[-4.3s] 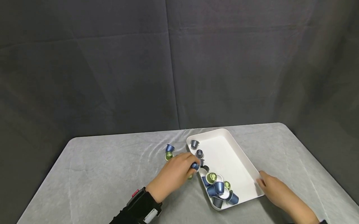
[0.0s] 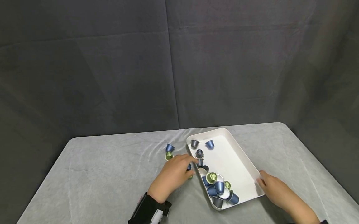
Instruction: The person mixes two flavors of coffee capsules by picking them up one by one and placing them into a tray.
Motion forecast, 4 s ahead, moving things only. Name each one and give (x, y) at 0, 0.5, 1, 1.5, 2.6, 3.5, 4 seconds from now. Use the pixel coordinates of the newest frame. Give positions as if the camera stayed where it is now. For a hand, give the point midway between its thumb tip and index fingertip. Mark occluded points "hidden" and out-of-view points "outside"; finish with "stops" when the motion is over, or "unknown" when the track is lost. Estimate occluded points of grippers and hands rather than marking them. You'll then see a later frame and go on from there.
green coffee capsule: (191, 177) (188, 175) (189, 176) (190, 178) (189, 172) (199, 163) (209, 161)
left hand: (196, 164) (191, 168) (190, 174) (190, 173) (188, 170) (199, 162) (209, 159)

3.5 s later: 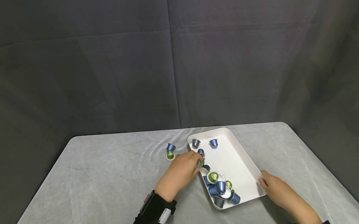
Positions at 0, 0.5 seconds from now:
green coffee capsule: (200, 163) (210, 161)
left hand: (200, 162) (210, 158)

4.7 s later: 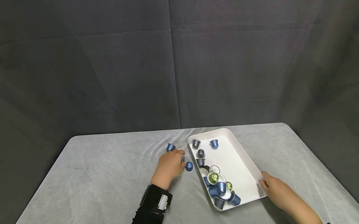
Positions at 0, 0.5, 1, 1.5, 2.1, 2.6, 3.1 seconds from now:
blue coffee capsule with silver lid: (183, 159) (182, 158) (183, 155) (187, 150) (200, 155) (210, 162) (209, 163)
left hand: (185, 156) (184, 155) (184, 152) (189, 148) (201, 153) (210, 160) (209, 161)

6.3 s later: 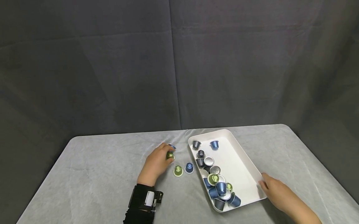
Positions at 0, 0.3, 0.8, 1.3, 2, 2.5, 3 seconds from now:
green coffee capsule: (170, 156) (171, 156) (170, 157) (170, 158) (172, 154) (182, 151) (191, 154)
left hand: (175, 152) (176, 152) (174, 155) (172, 156) (174, 152) (184, 149) (193, 152)

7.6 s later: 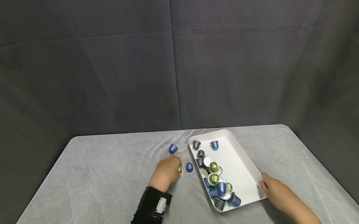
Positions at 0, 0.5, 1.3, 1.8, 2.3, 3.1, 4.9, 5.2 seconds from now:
green coffee capsule: (180, 170) (180, 169) (184, 159) (200, 159) (214, 166) (225, 178) (243, 166) (243, 166)
left hand: (180, 169) (179, 169) (186, 158) (201, 157) (214, 162) (224, 173) (201, 157) unknown

